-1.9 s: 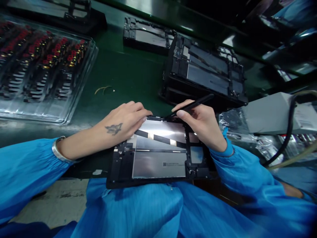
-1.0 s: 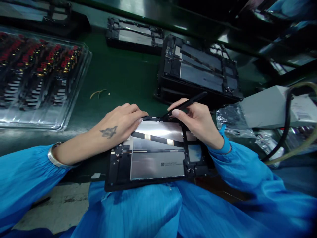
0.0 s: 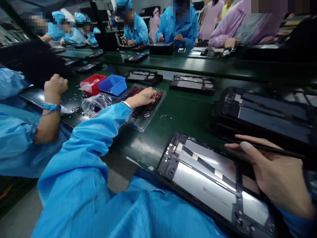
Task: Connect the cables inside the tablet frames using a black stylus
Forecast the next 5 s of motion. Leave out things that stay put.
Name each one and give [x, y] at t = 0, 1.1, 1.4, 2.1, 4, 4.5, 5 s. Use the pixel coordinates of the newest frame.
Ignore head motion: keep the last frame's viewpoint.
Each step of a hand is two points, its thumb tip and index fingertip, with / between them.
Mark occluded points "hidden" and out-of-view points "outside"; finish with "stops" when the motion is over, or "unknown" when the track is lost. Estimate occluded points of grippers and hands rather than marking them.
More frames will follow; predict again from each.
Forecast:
black stylus: [263, 147] [223, 135] [222, 140] [220, 137] [256, 175] [247, 177] [239, 178]
thin black flex cable: hidden [199, 124] [198, 126] [191, 123] [197, 164] [194, 168] [191, 173]
left hand: [153, 101]/[154, 100] [195, 162]/[196, 161] [195, 138]/[197, 136] [161, 110]/[161, 112] [162, 131]/[164, 133] [135, 167]/[139, 166] [142, 175]/[144, 169]
right hand: [242, 141]/[236, 138] [198, 135]/[197, 139] [198, 138]/[195, 140] [198, 137]/[196, 141] [215, 157]/[213, 156] unknown

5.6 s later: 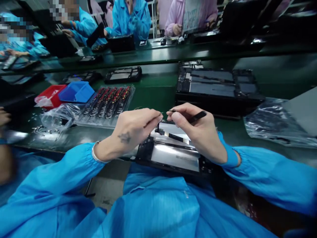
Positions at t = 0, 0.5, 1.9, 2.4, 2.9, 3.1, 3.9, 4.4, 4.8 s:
black stylus: [194, 118] [198, 122] [210, 130] [211, 130] [213, 127] [211, 129] [209, 129] [213, 126] [210, 129]
thin black flex cable: [165, 119] [166, 115] [187, 129] stops
left hand: [162, 117]/[156, 123] [159, 119]/[162, 118] [171, 132]/[175, 130] [171, 128]/[173, 128] [173, 129]/[180, 127] stops
right hand: [169, 115]/[168, 118] [177, 119]/[179, 125] [202, 131]/[201, 135] [201, 129]/[201, 134] [199, 128]/[201, 132] [200, 129]/[202, 133] [199, 129]/[202, 133] [199, 126]/[203, 132] [200, 129]/[203, 133]

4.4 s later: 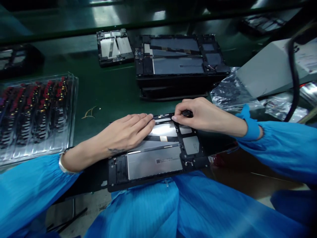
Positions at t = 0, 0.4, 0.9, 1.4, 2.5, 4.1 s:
black stylus: [187, 113] [184, 116] [182, 117] [167, 206] [312, 196] [176, 158]
open black tablet frame: [156, 149] [156, 149] [156, 149] [153, 151] outside [259, 20]
open black tablet frame: [179, 55] [179, 55] [179, 55] [179, 55] hidden [152, 152]
left hand: [145, 131]/[154, 123] [143, 131]/[154, 123] [145, 129]/[155, 122] [159, 121]/[166, 116] [141, 114]/[141, 115] [108, 116]/[113, 114]
right hand: [173, 117]/[178, 121] [174, 119]/[178, 122] [174, 119]/[177, 122] [210, 216]/[151, 189] [243, 150]/[248, 139] [169, 172]/[157, 166]

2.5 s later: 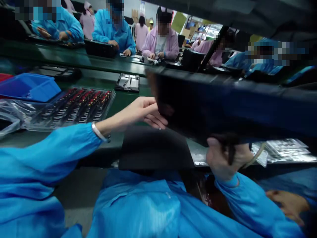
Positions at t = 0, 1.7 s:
black stylus: [231, 153] [174, 149]
open black tablet frame: [233, 106] [220, 93]
left hand: [168, 107]/[164, 113] [132, 118]/[132, 119]
right hand: [207, 136]/[209, 131] [168, 158]/[161, 152]

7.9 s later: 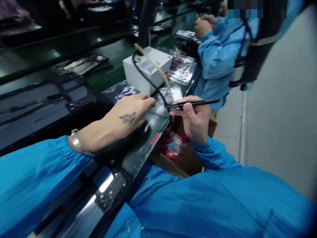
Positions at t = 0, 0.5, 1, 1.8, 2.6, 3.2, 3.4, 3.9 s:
black stylus: [192, 104] [247, 103] [190, 123] [31, 179] [33, 178] [48, 165] [48, 166] [11, 206]
left hand: [144, 110]/[153, 108] [222, 104]/[226, 95] [13, 218]/[30, 200] [21, 219]/[46, 198] [23, 219]/[45, 199] unknown
right hand: [184, 105]/[178, 103] [255, 101]/[241, 101] unknown

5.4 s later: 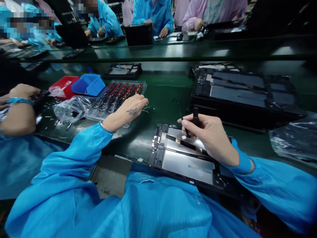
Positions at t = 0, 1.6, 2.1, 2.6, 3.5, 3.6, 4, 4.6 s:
black stylus: [196, 117] [223, 113] [218, 122] [214, 132] [208, 127] [214, 129] [227, 140] [227, 138]
thin black flex cable: [177, 118] [196, 114] [186, 128] [178, 141] [177, 110] [179, 117] [198, 137] [200, 137]
left hand: [142, 104]/[147, 104] [191, 110]/[192, 109] [127, 153]/[131, 150] [132, 167]/[137, 160] [183, 116]/[183, 119] [178, 121]/[180, 120] [174, 125]/[176, 123] [181, 138]/[188, 133]
right hand: [181, 120]/[180, 124] [195, 114]/[195, 121] unknown

